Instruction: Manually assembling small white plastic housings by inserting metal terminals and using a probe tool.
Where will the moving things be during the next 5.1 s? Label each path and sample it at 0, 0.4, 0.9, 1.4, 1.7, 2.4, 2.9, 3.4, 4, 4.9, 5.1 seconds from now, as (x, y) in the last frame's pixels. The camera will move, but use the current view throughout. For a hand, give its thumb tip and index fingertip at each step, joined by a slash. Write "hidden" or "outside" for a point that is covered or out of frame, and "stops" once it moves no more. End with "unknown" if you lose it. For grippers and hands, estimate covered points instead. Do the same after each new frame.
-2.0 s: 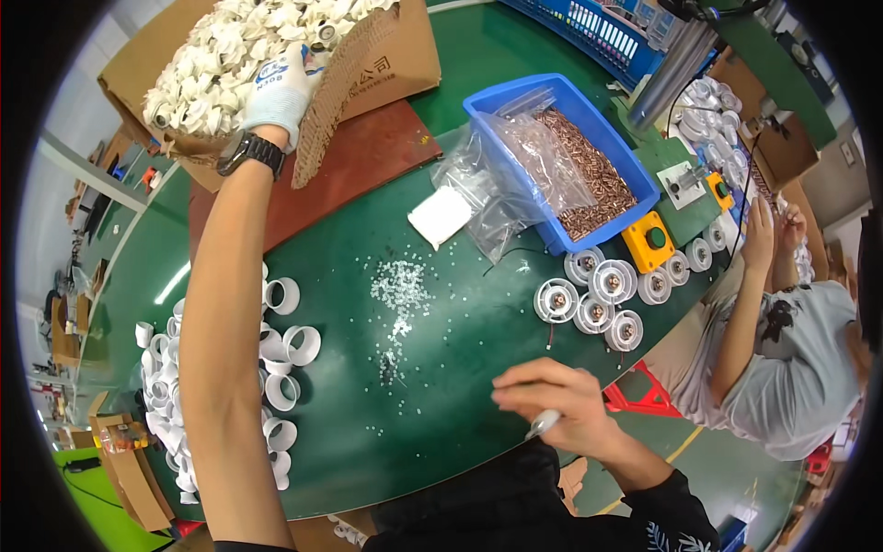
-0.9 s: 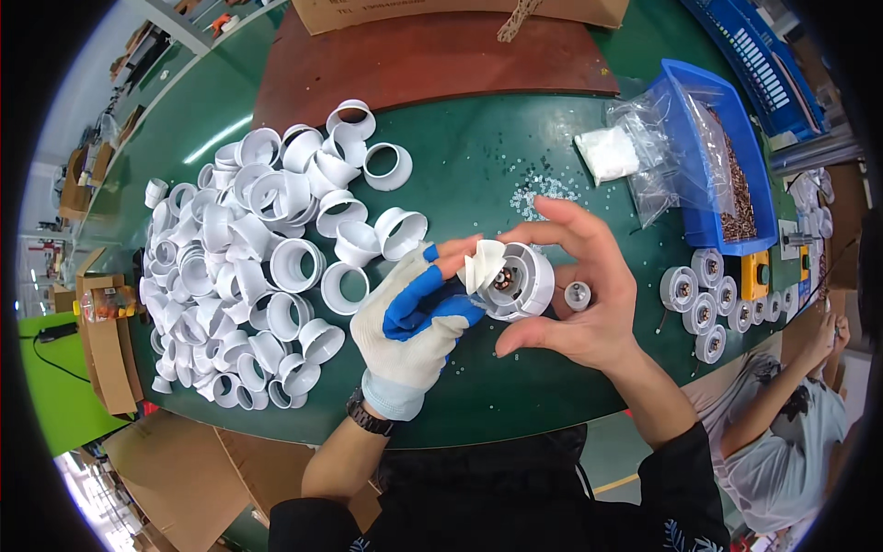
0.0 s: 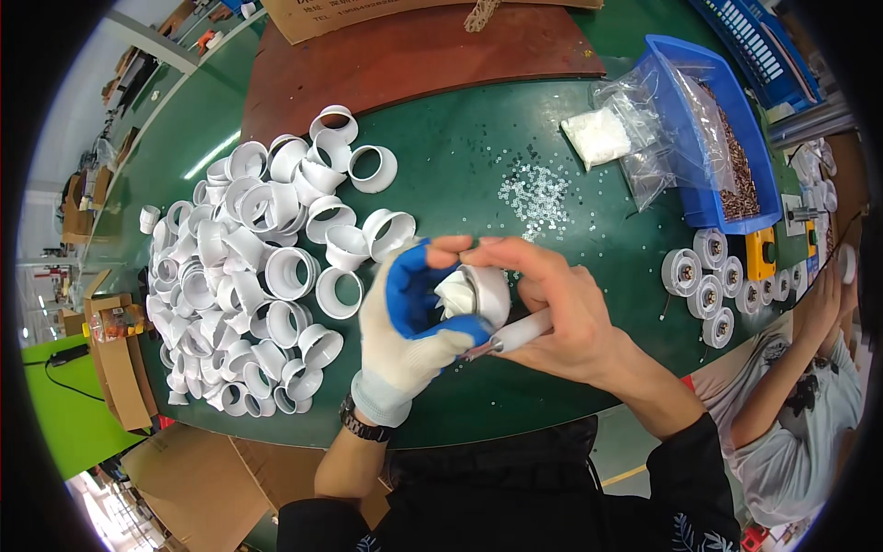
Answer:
white-handled probe tool: (516, 334) (483, 320) (475, 327) (575, 310) (571, 295) (568, 286) (568, 285) (570, 288) (572, 289) (612, 254) (615, 241)
cream plastic impeller: (457, 293) (471, 288) (488, 282) (506, 277) (495, 266) hidden hidden hidden hidden hidden hidden
white round motor housing: (486, 295) (422, 314) (448, 324) (546, 279) (539, 267) (512, 272) (504, 273) (502, 272) (503, 279) (207, 136) (229, 128)
white tapered plastic ring: (390, 235) (390, 235) (390, 235) (390, 235) (407, 188) (470, 274) (464, 276) (464, 284) (468, 286) (196, 137) (221, 127)
left hand: (468, 315)/(449, 268) (382, 313)/(411, 273) (436, 326)/(447, 279) (394, 235)/(376, 183) (391, 216)/(389, 157) (479, 321)/(455, 250) (484, 329)/(450, 239) (486, 332)/(458, 253) (497, 342)/(466, 265) (203, 139)/(187, 135) (192, 129)/(178, 120)
right hand: (476, 337)/(493, 231) (490, 340)/(492, 302) (489, 343)/(482, 315) (507, 321)/(511, 243) (503, 323)/(508, 225) (499, 345)/(492, 229) (495, 341)/(489, 229) (496, 343)/(487, 232) (496, 348)/(485, 240) (581, 276)/(553, 214) (598, 260)/(571, 203)

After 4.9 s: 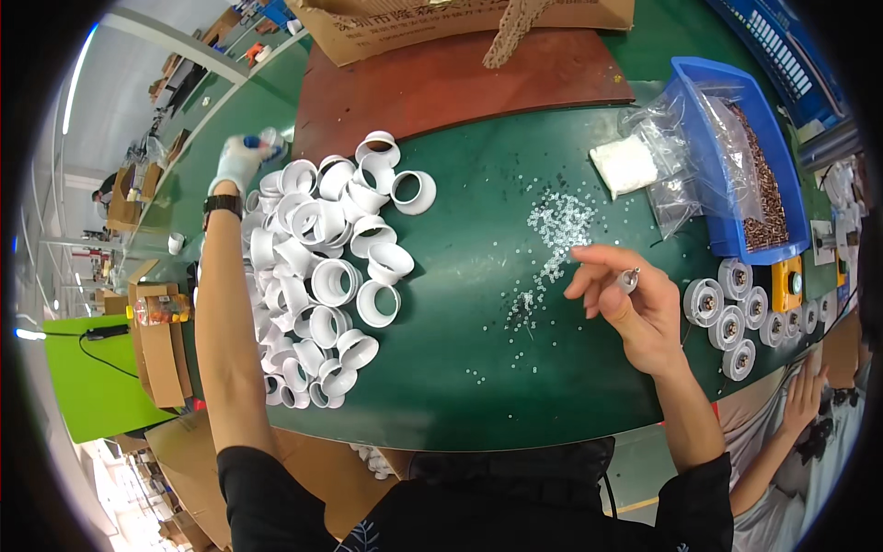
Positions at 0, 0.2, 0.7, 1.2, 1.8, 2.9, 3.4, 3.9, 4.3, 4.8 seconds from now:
white-handled probe tool: (628, 282) (633, 270) (582, 267) (557, 291) (557, 292) (575, 275) (557, 292) (557, 292) (567, 294) (641, 371)
white round motor housing: (273, 144) (293, 141) (235, 183) stops
white tapered plastic ring: (262, 144) (286, 139) (229, 182) stops
left hand: (269, 146)/(253, 140) (259, 137)/(245, 127) (501, 294)/(504, 243) (466, 275)/(495, 261) (478, 290)/(499, 267) (526, 328)/(530, 278) (457, 273)/(492, 260) (463, 275)/(490, 260) (481, 302)/(473, 274) outside
right hand: (596, 300)/(578, 242) (615, 286)/(597, 232) (571, 279)/(562, 233) (548, 305)/(540, 263) (547, 303)/(539, 261) (563, 286)/(557, 248) (548, 305)/(539, 265) (548, 304)/(539, 263) (551, 306)/(547, 263) (598, 362)/(635, 368)

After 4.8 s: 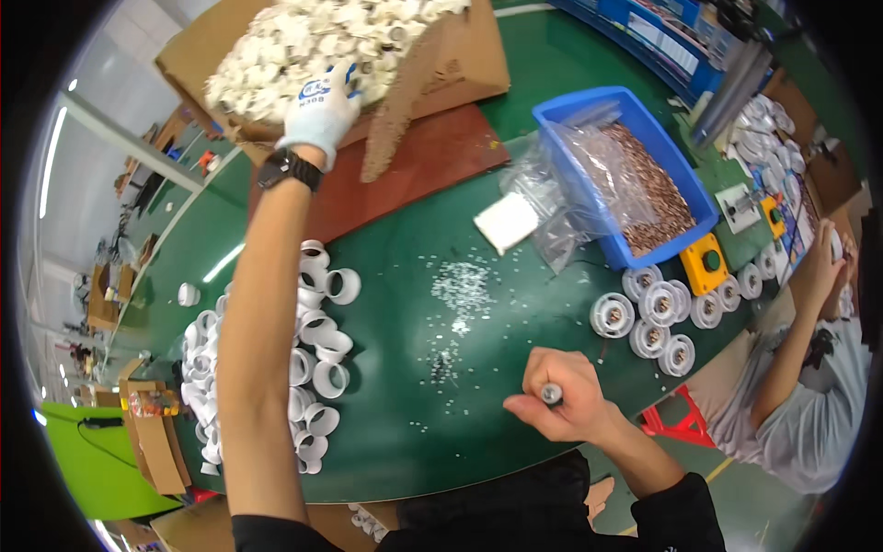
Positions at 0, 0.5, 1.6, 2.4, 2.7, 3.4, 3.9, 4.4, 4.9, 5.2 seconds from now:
white-handled probe tool: (552, 393) (679, 312) (487, 325) (437, 366) (431, 376) (479, 360) (489, 329) (467, 340) (468, 336) (474, 336)
cream plastic impeller: hidden hidden (408, 329) hidden hidden (419, 336) (429, 317) hidden hidden hidden
white round motor housing: (662, 304) (658, 302) (431, 332) (385, 371) (392, 374) (444, 341) (452, 316) (429, 342) stops
white tapered plastic ring: (341, 286) (341, 286) (341, 286) (341, 286) (341, 286) (341, 286) (384, 304) (406, 346) stops
left hand: (349, 82)/(341, 70) (331, 134)/(318, 101) (393, 367)/(385, 335) (364, 376)/(380, 344) (382, 384)/(386, 349) (403, 351)/(390, 302) (377, 337)/(364, 291) (422, 387)/(397, 326) (425, 387)/(396, 333) (431, 384)/(400, 334)
right hand: (509, 395)/(543, 392) (666, 321)/(685, 323) (432, 378)/(466, 335) (441, 386)/(447, 352) (439, 389)/(430, 364) (447, 370)/(421, 317) (449, 357)/(441, 284) (436, 381)/(422, 311) (436, 370)/(424, 308) (436, 371)/(426, 312)

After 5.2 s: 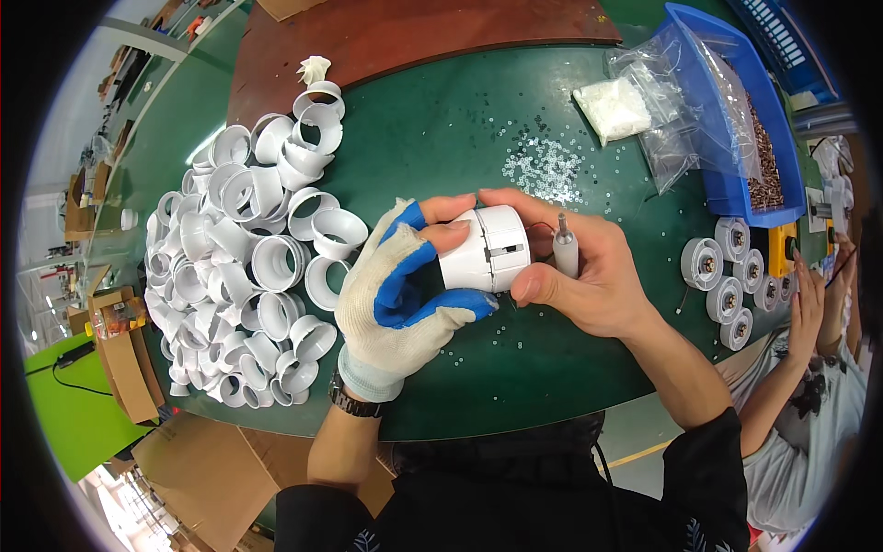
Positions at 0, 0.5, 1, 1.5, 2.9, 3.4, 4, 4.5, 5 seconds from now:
white-handled probe tool: (566, 248) (569, 254) (569, 259) (574, 262) (608, 305) (558, 210) (529, 244) (538, 239) (534, 239)
white round motor housing: (505, 248) (505, 253) (505, 258) (507, 259) (152, 189) stops
white tapered plastic ring: (464, 254) (467, 258) (468, 264) (470, 264) (146, 189) stops
left hand: (490, 308)/(458, 227) (490, 310)/(467, 234) (490, 308)/(475, 239) (483, 305)/(476, 242) (278, 210)/(258, 157) (493, 286)/(486, 216) (430, 242)/(453, 215) (446, 278)/(452, 224) (473, 326)/(475, 258)
right hand: (509, 294)/(489, 199) (504, 296)/(490, 204) (504, 307)/(489, 216) (507, 316)/(492, 203) (590, 365)/(543, 284) (548, 220)/(531, 174) (517, 256)/(505, 215) (524, 245)/(510, 204) (532, 240)/(511, 198)

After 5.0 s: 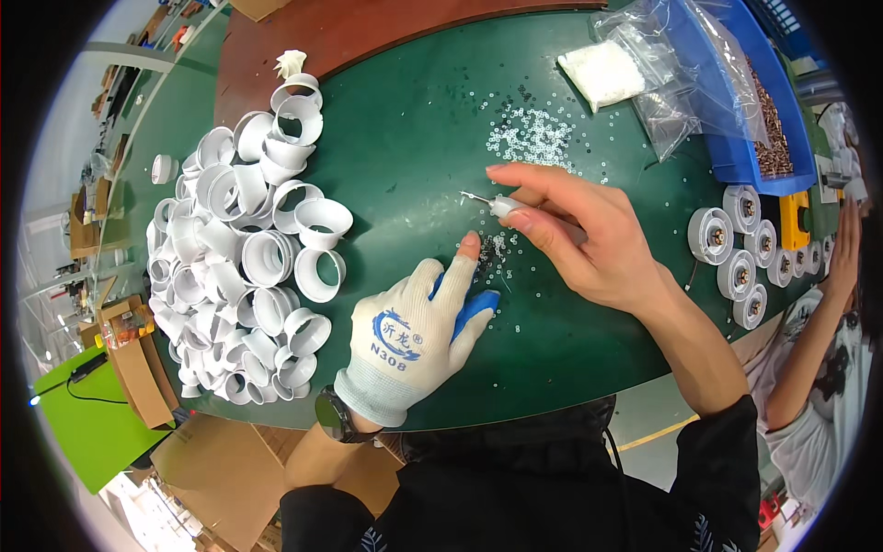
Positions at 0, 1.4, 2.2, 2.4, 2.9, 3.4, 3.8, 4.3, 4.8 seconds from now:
white-handled probe tool: (524, 215) (522, 214) (515, 228) (515, 229) (514, 227) (569, 237) (728, 278) (616, 249) (590, 248)
cream plastic impeller: (290, 63) (290, 63) (290, 63) (290, 63) (290, 63) (273, 41) (260, 24) (471, 232) (461, 225)
white round motor housing: (711, 236) (711, 236) (711, 236) (711, 236) (711, 236) (711, 236) (711, 236) (530, 234) (493, 230)
left hand: (470, 311)/(467, 239) (487, 328)/(488, 249) (331, 231)/(423, 195) (334, 234)/(428, 198) (346, 231)/(433, 196) (289, 52)/(261, 37) (262, 44)/(253, 20) (478, 292)/(435, 217) (446, 272)/(420, 227)
right hand: (523, 217)/(495, 173) (519, 219)/(497, 189) (508, 235)/(490, 206) (506, 235)/(490, 205) (506, 233)/(489, 203) (529, 268)/(561, 246) (685, 283)/(728, 286) (545, 278)/(604, 251) (490, 278)/(552, 248)

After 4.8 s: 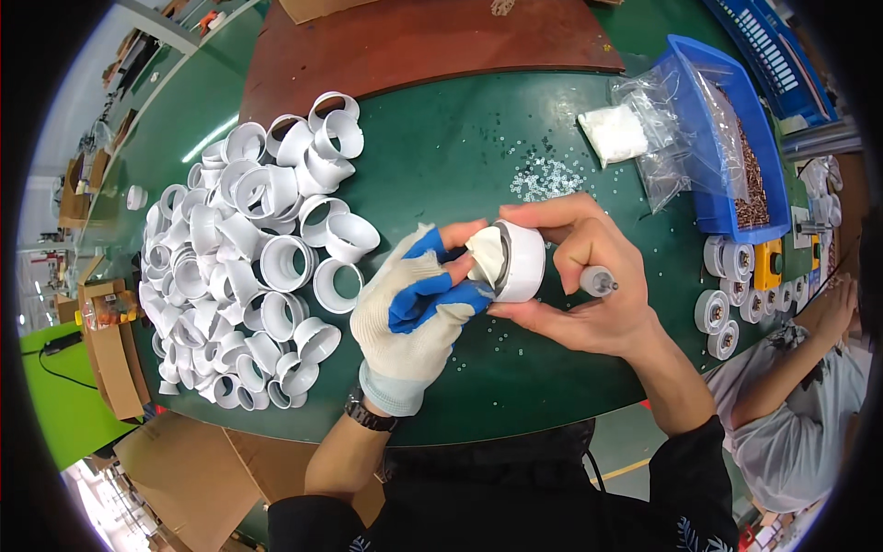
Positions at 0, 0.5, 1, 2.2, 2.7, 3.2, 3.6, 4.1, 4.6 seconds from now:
white-handled probe tool: (597, 282) (531, 295) (492, 308) (573, 292) (583, 271) (578, 264) (578, 267) (580, 273) (575, 284)
cream plastic impeller: (486, 254) hidden hidden (488, 275) hidden hidden hidden hidden hidden
white round motor housing: (517, 261) (440, 291) (462, 303) (521, 273) (531, 266) (530, 263) (521, 262) (520, 268) (518, 273)
white tapered plastic ring: (352, 236) (352, 236) (352, 236) (352, 236) (487, 262) (485, 265) (477, 267) (480, 273) (484, 277)
white tapered plastic ring: (338, 284) (338, 284) (338, 284) (435, 335) (385, 272) (354, 347) stops
left hand: (473, 294)/(454, 252) (404, 285)/(431, 245) (458, 316)/(468, 262) (409, 356)/(387, 292) (514, 326)/(475, 221) (498, 318)/(458, 222) (499, 321)/(472, 238) (503, 324)/(479, 246) (494, 318)/(481, 250)
right hand: (508, 303)/(568, 279) (512, 327)/(529, 278) (501, 325)/(499, 282) (516, 330)/(523, 219) (527, 325)/(513, 232) (528, 306)/(510, 218) (521, 316)/(510, 216) (519, 328)/(510, 211) (515, 333)/(505, 228)

